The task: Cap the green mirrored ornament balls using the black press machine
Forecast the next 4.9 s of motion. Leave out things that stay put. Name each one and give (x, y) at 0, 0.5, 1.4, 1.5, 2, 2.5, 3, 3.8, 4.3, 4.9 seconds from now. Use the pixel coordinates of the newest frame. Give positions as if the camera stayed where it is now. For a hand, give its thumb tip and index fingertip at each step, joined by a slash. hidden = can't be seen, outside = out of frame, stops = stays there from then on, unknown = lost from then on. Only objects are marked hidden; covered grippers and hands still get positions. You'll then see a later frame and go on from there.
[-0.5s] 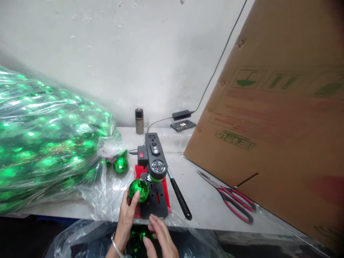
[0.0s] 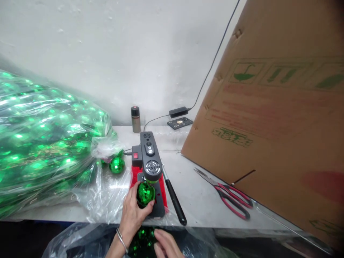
green mirrored ornament ball: (146, 193) (150, 193) (154, 195) (154, 195) (155, 196) (154, 195) (155, 194) (154, 193) (153, 232) hidden
black-handled press lever: (175, 201) (175, 201) (179, 205) (179, 204) (180, 204) (179, 205) (180, 205) (183, 199) stops
left hand: (149, 199)/(141, 182) (156, 201)/(145, 182) (159, 203)/(149, 183) (159, 203)/(149, 183) (159, 202)/(149, 182) (159, 202)/(149, 183) (159, 202)/(149, 183) (159, 201)/(150, 182) (147, 226)/(143, 211) (125, 165)/(117, 160)

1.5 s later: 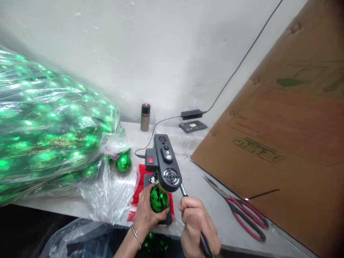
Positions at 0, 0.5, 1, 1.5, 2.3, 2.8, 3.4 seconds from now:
green mirrored ornament ball: (159, 199) (160, 200) (159, 199) (160, 198) (159, 196) (156, 238) hidden
black-handled press lever: (194, 219) (194, 219) (194, 219) (194, 219) (200, 214) stops
left hand: (164, 208)/(154, 185) (164, 207)/(155, 185) (164, 207)/(154, 185) (163, 206)/(155, 185) (164, 205)/(155, 184) (150, 231)/(147, 214) (132, 163)/(123, 157)
right hand: (189, 211)/(179, 224) (189, 210)/(179, 224) (190, 210)/(178, 223) (189, 210)/(180, 226) (193, 199)/(184, 221) (192, 202)/(183, 219) (191, 199)/(182, 218)

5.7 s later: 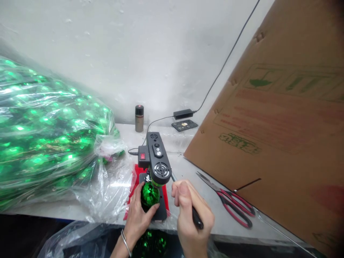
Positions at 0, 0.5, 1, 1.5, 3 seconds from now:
black-handled press lever: (189, 204) (190, 206) (184, 208) (183, 207) (183, 210)
right hand: (179, 185)/(176, 207) (180, 187)/(176, 208) (181, 199)/(173, 218) stops

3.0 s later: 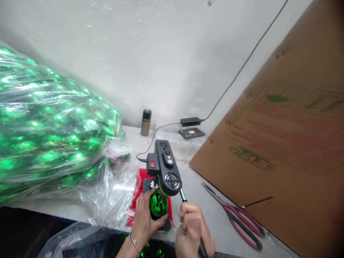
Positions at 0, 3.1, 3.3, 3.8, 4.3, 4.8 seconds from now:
green mirrored ornament ball: hidden (145, 198) (150, 201) (156, 202) stops
black-handled press lever: (192, 224) (199, 219) (199, 222) (201, 224) (194, 224) (193, 222)
left hand: (160, 211)/(153, 191) (146, 200)/(145, 192) (152, 208)/(144, 190) (159, 210)/(150, 188) (158, 212)/(149, 190) (158, 213)/(150, 190)
right hand: (193, 214)/(181, 232) (191, 200)/(183, 222) (191, 201)/(184, 222) (192, 204)/(183, 223) (191, 212)/(181, 230) (192, 213)/(181, 230)

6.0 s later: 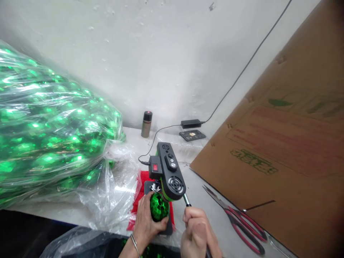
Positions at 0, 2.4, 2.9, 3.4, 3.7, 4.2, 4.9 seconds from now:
green mirrored ornament ball: hidden (117, 164) (133, 194) (151, 205) (155, 203) (159, 205) (159, 207)
black-handled press lever: (197, 227) hidden (203, 220) (204, 223) (204, 224) (205, 225) (197, 227)
left hand: (160, 216)/(153, 193) (122, 165)/(114, 158) (133, 193)/(128, 184) (153, 217)/(150, 191) (157, 214)/(151, 189) (163, 214)/(156, 193) (163, 218)/(155, 192)

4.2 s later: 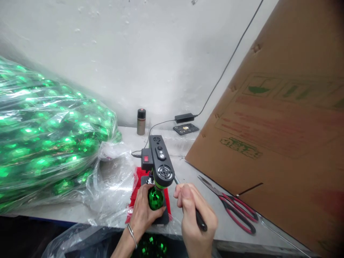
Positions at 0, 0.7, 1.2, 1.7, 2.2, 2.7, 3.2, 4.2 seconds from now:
green mirrored ornament ball: (156, 198) (156, 200) (157, 200) (157, 200) (157, 199) (156, 200) (155, 199) (144, 246)
black-handled press lever: (192, 207) (187, 211) (186, 212) (186, 212) (187, 214) (183, 218) (192, 204) (194, 204)
left hand: (160, 206)/(152, 187) (161, 209)/(152, 186) (162, 211)/(153, 187) (162, 210)/(153, 187) (162, 209)/(152, 186) (161, 209)/(152, 186) (160, 209)/(151, 186) (150, 251)/(139, 225)
right hand: (183, 188)/(176, 207) (182, 201)/(175, 219) (181, 202)/(174, 220) (181, 204)/(174, 220) (183, 203)/(174, 220) (179, 209)/(171, 224) (185, 186)/(179, 211) (154, 251)/(149, 236)

